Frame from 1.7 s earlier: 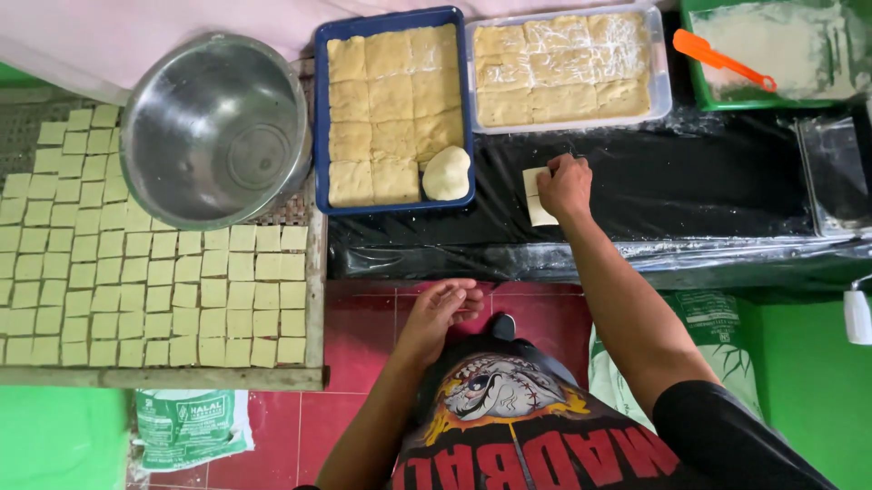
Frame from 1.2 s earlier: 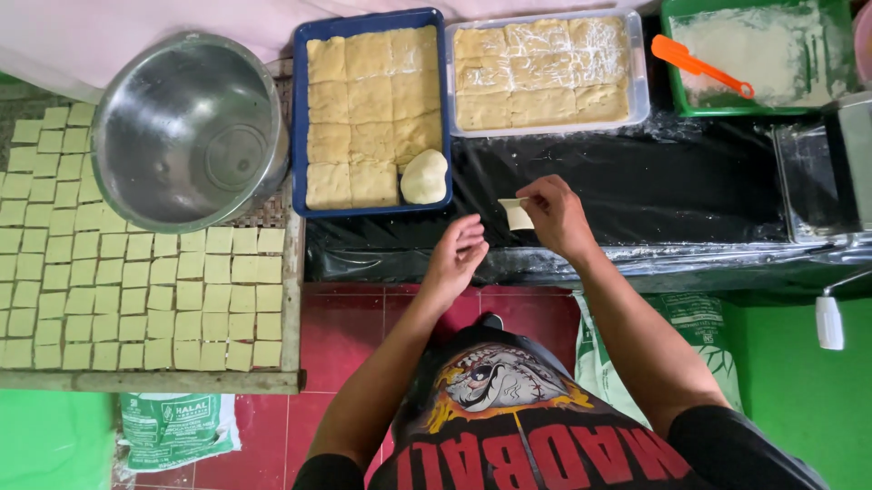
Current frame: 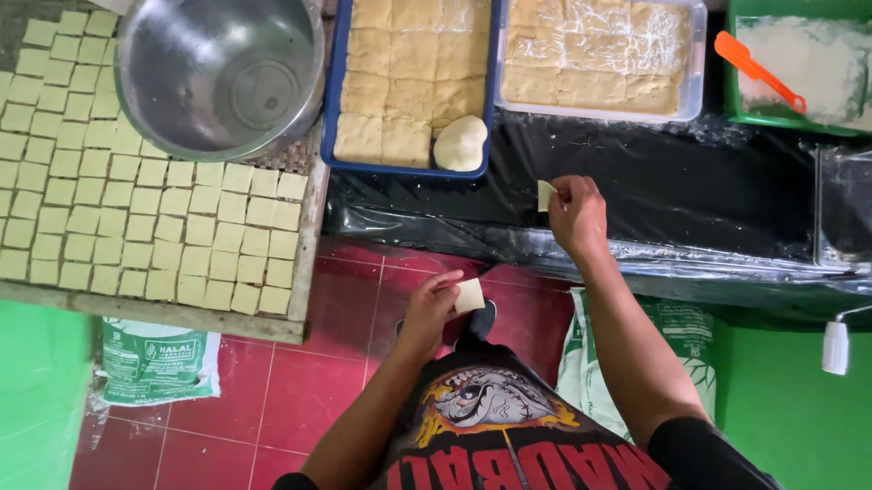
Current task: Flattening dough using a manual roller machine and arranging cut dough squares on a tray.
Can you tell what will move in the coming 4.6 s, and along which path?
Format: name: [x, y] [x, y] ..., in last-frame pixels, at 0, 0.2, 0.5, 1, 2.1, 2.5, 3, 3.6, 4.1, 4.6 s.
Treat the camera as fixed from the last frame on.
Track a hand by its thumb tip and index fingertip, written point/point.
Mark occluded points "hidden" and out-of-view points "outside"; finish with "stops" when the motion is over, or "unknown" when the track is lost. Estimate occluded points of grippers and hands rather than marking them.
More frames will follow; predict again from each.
pale dough square: [467, 295] [450, 302] [370, 340] [199, 426] [1, 356] outside outside outside outside outside
pale dough square: [546, 196] [495, 244] [362, 339] [151, 442] outside outside outside [22, 117] outside outside
left hand: [457, 289]/[461, 273] [443, 295]/[450, 275] [373, 328]/[379, 312] [212, 412]/[216, 407] [8, 355]/[19, 340] outside outside outside outside outside
right hand: [554, 193]/[558, 185] [514, 238]/[516, 222] [388, 319]/[384, 307] [198, 407]/[194, 391] [45, 284]/[61, 272] [3, 218]/[21, 210] [38, 157]/[49, 151] [53, 110]/[57, 100] outside outside

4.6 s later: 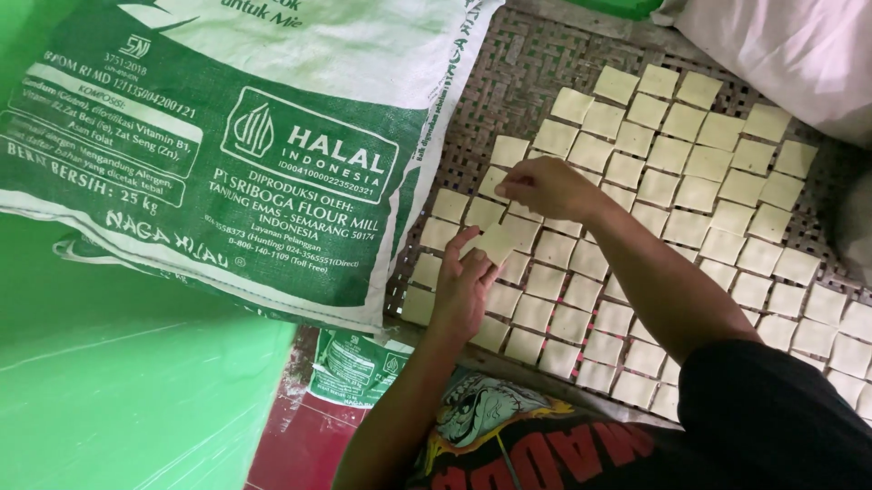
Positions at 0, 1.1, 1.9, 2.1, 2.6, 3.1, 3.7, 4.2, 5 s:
pale dough square: [501, 188] [522, 113] [546, 44] stops
left hand: [481, 253]/[475, 229] [471, 298]/[467, 269] [514, 342]/[526, 337] [574, 358]/[583, 357] [799, 477]/[805, 481] outside outside outside outside
right hand: [500, 192]/[507, 193] [527, 101]/[527, 89] [597, 369]/[598, 358] [592, 422]/[590, 406] outside outside outside outside outside

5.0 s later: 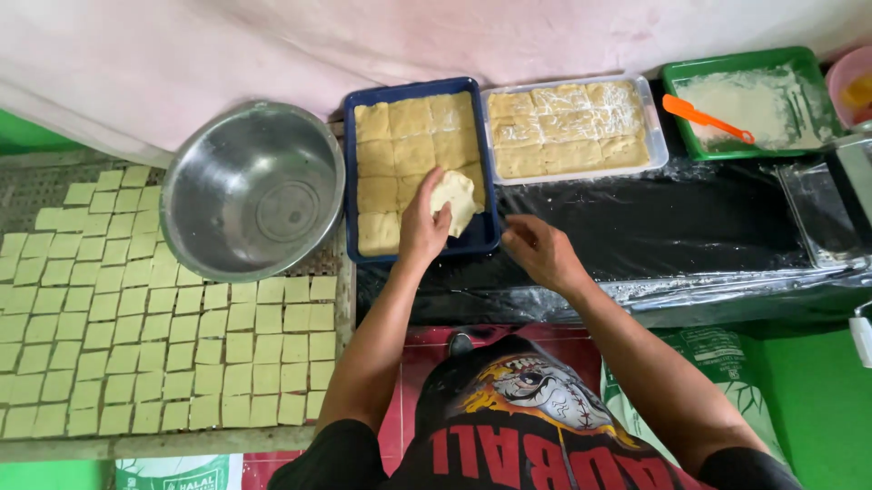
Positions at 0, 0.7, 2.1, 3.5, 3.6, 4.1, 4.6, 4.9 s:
lump of pale dough: [454, 201] [511, 226] [521, 231] [522, 239] [517, 239] [514, 252] [510, 252] [525, 247]
left hand: [449, 203]/[436, 167] [510, 215]/[509, 203] [512, 221]/[516, 212] [504, 239]/[509, 218] [499, 234]/[503, 220] [506, 233]/[512, 207] [508, 233]/[505, 227] [499, 246]/[506, 231]
right hand: [506, 238]/[509, 220] [522, 213]/[528, 214] [532, 213]/[534, 216] [544, 222]/[544, 234] [540, 227]/[542, 231] [533, 221]/[537, 228] [518, 250]/[526, 238] [539, 244]/[545, 247]

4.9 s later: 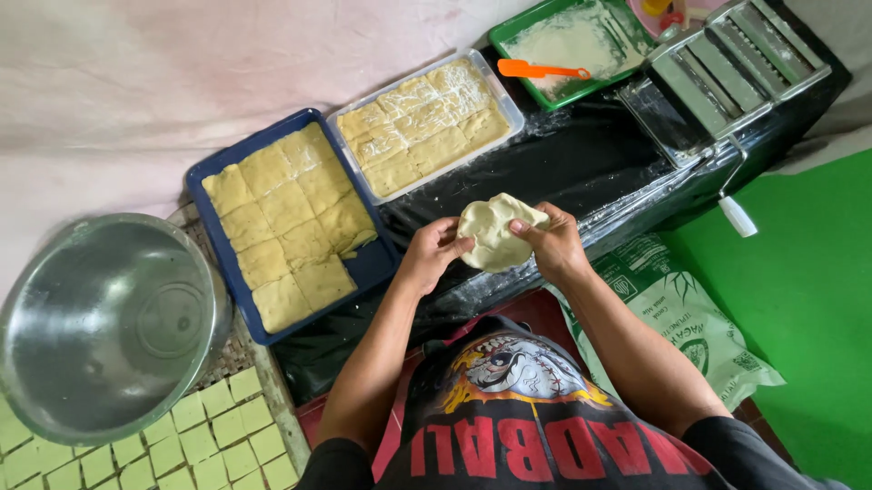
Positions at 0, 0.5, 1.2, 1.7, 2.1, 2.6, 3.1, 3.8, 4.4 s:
lump of pale dough: [499, 233] [498, 244] [510, 245] [533, 245] [562, 242] [607, 205] [635, 166] [661, 141] [663, 135]
left hand: [473, 241]/[473, 224] [482, 232]/[483, 207] [486, 231]/[495, 223] [522, 221]/[526, 209] [572, 213]/[563, 211] [623, 190]/[621, 171] [643, 168]/[636, 151] [675, 133]/[672, 111] [670, 131]/[668, 97]
right hand: [510, 224]/[517, 225] [503, 244]/[503, 233] [531, 230]/[525, 230] [573, 221]/[559, 228] [587, 214]/[578, 216] [638, 170]/[632, 176] [670, 144]/[676, 124] [697, 128]/[695, 119] [705, 122]/[696, 119]

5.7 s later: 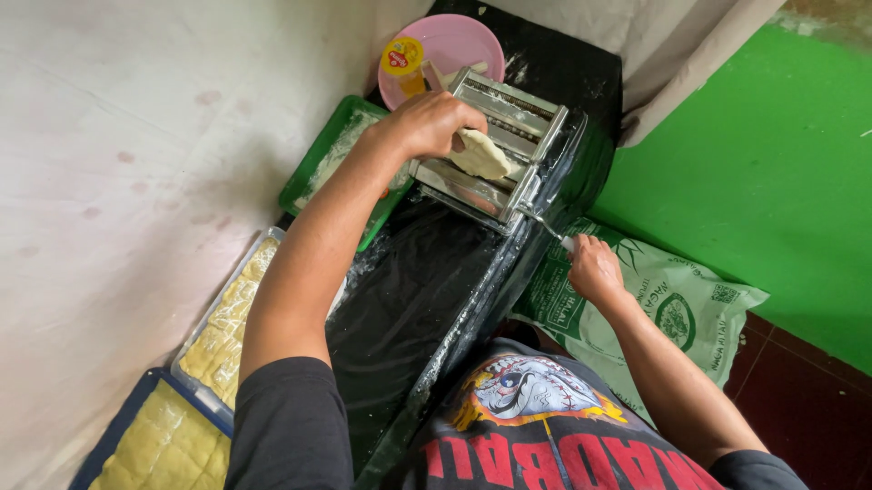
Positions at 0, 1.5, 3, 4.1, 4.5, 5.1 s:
lump of pale dough: [478, 154] [472, 154] [473, 161] [482, 179] [469, 205] [461, 206]
pasta machine crank with white handle: [579, 250] [582, 230] [582, 228] [661, 182] [604, 210] [574, 278]
left hand: [458, 147]/[482, 134] [427, 216]/[449, 202] [436, 206]/[447, 200] [443, 235]/[444, 229] [433, 241]/[435, 241] [424, 246]/[425, 250]
right hand: [574, 255]/[575, 245] [562, 226]/[578, 231] [561, 224]/[579, 225] [642, 179]/[658, 188] [595, 212]/[601, 212] [557, 284]/[573, 287]

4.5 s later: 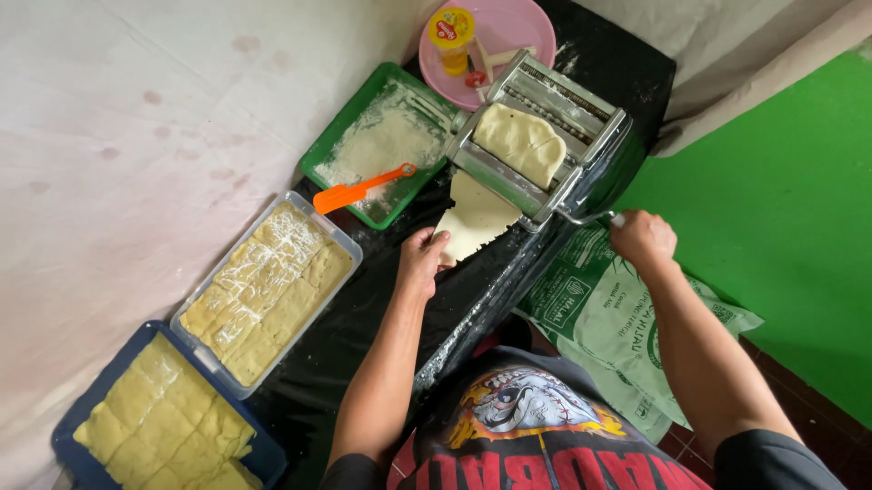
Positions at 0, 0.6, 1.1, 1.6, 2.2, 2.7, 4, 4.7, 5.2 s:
lump of pale dough: [488, 201] [480, 202] [468, 219] [468, 221] [475, 204] [465, 212] [452, 196] [455, 203] [451, 218]
pasta machine crank with white handle: [625, 223] [587, 293] [675, 226] [649, 199] [577, 282] [633, 285] [584, 269] [702, 170] [624, 214]
left hand: [447, 233]/[448, 233] [436, 238]/[437, 241] [419, 266]/[418, 270] [421, 269]/[407, 266] [461, 179]/[482, 171] [482, 179]/[488, 177] [483, 140]/[491, 135] [487, 151]/[500, 148] [451, 154]/[500, 137]
right hand: [616, 222]/[621, 223] [568, 295]/[583, 299] [641, 214]/[673, 220] [639, 199]/[646, 199] [562, 282]/[574, 284] [600, 279]/[627, 280] [565, 273]/[580, 270] [667, 167]/[694, 167] [606, 214]/[621, 213]

